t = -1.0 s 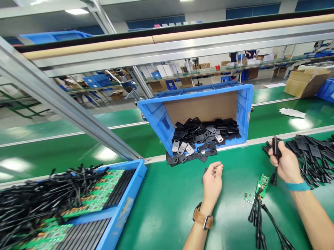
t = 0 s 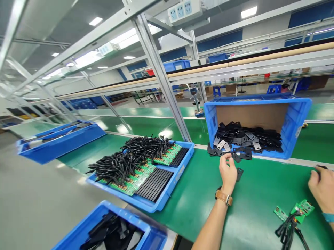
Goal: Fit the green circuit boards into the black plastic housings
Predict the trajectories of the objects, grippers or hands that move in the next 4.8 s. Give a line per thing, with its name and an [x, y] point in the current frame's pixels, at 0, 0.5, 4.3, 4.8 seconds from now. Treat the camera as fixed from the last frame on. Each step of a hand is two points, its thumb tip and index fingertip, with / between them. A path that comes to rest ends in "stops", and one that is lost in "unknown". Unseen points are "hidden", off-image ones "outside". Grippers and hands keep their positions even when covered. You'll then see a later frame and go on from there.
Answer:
left hand: [231, 158]/[232, 156] [238, 171]/[236, 167] outside outside
right hand: [314, 174]/[317, 166] [298, 184]/[313, 199] unknown

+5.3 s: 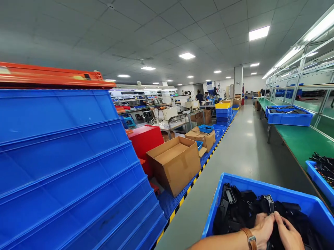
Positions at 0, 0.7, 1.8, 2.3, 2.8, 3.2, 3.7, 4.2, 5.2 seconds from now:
bunch of black plastic housings: [268, 207] [283, 203] hidden hidden hidden hidden hidden hidden hidden
left hand: [279, 214]/[278, 222] [291, 210]/[288, 213] unknown
right hand: [276, 214]/[276, 218] [290, 209]/[285, 204] unknown

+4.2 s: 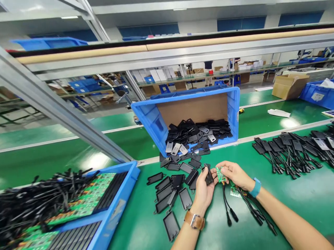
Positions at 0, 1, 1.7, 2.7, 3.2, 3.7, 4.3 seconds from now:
black plastic housing shell: [208, 176] [210, 174] [210, 175] [206, 172] [205, 173] [198, 172] [207, 176]
green circuit board with cables: [221, 175] [219, 174] [218, 173] [214, 171] [212, 173] [206, 170] [214, 175]
left hand: [209, 167]/[212, 170] [219, 174]/[218, 168] [220, 177]/[218, 169] [215, 172]/[214, 166] [212, 172]/[213, 166] [204, 168]/[205, 165] [212, 172]/[216, 174]
right hand: [220, 169]/[216, 169] [221, 168]/[218, 170] [219, 171]/[218, 174] [235, 154]/[234, 156] [233, 143]/[235, 143] [215, 180]/[213, 178] [219, 182]/[219, 182]

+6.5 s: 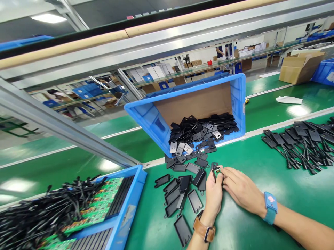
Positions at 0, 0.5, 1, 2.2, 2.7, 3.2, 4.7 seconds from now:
flat black housing cover: [214, 165] [214, 165] [214, 165] [214, 165] [214, 165] [214, 165] [220, 175]
black plastic housing shell: [217, 174] [216, 176] [213, 177] [215, 178] [216, 178] [219, 177] [196, 176]
green circuit board with cables: [218, 172] [216, 175] [213, 177] [215, 177] [216, 178] [219, 176] [198, 178]
left hand: [223, 172]/[222, 168] [220, 172]/[220, 168] [214, 173]/[215, 169] [216, 175]/[218, 172] [218, 175]/[220, 172] [220, 173]/[223, 169] [200, 171]/[199, 171]
right hand: [226, 185]/[221, 180] [224, 187]/[224, 188] [221, 187]/[228, 196] [223, 187]/[233, 194] [223, 186]/[236, 190] [221, 186]/[225, 190] [223, 182]/[223, 181]

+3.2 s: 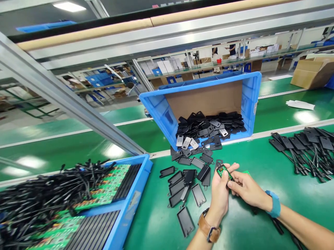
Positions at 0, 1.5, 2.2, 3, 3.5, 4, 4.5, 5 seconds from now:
flat black housing cover: [219, 163] [225, 172] [235, 170] [230, 177] [229, 173] [233, 176] [234, 176] [235, 171]
black plastic housing shell: [224, 174] [199, 173] [223, 173] [230, 179] [230, 175] [234, 177] [235, 177] [236, 172]
green circuit board with cables: [224, 173] [203, 172] [222, 172] hidden hidden hidden hidden hidden
left hand: [226, 170]/[228, 166] [206, 166]/[204, 166] [232, 170]/[229, 168] [225, 168]/[232, 170] [234, 172]/[235, 170] [239, 177]/[237, 167] [238, 176]/[238, 165] [240, 176]/[240, 173]
right hand: [226, 183]/[229, 187] [227, 180]/[226, 178] [232, 171]/[229, 159] [231, 189]/[224, 168] [230, 185]/[226, 162] [234, 169]/[229, 173] [234, 168]/[228, 172] [239, 161]/[232, 164]

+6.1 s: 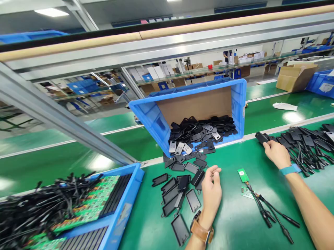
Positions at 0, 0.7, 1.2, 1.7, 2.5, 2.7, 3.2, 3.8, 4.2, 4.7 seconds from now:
flat black housing cover: [262, 139] [256, 145] [256, 145] [256, 145] [256, 145] [256, 145] [256, 145] [256, 145] [256, 145] hidden
black plastic housing shell: [262, 140] [256, 146] [256, 146] [256, 146] [256, 146] [256, 146] [256, 146] [256, 146] [256, 146] hidden
green circuit board with cables: [243, 175] [243, 177] [232, 170] [226, 179] [225, 176] [225, 174] [226, 174] [227, 174] [224, 173] [223, 175]
black plastic housing shell: [200, 183] [201, 174] [204, 170] [216, 177] stops
left hand: [218, 171]/[218, 167] [201, 175]/[198, 176] [209, 168]/[208, 164] [225, 175]/[225, 172] [225, 175]/[224, 170] [225, 174]/[223, 170] [227, 176]/[223, 170] [228, 176]/[225, 170] [226, 174]/[222, 169] [224, 172]/[222, 168]
right hand: [265, 144]/[266, 146] [239, 170]/[249, 172] [230, 172]/[238, 173] [225, 177]/[227, 184] [226, 172]/[229, 176] [227, 170]/[227, 173] [227, 171]/[224, 172] [228, 170]/[228, 174] [231, 171]/[233, 175] [241, 144]/[242, 149]

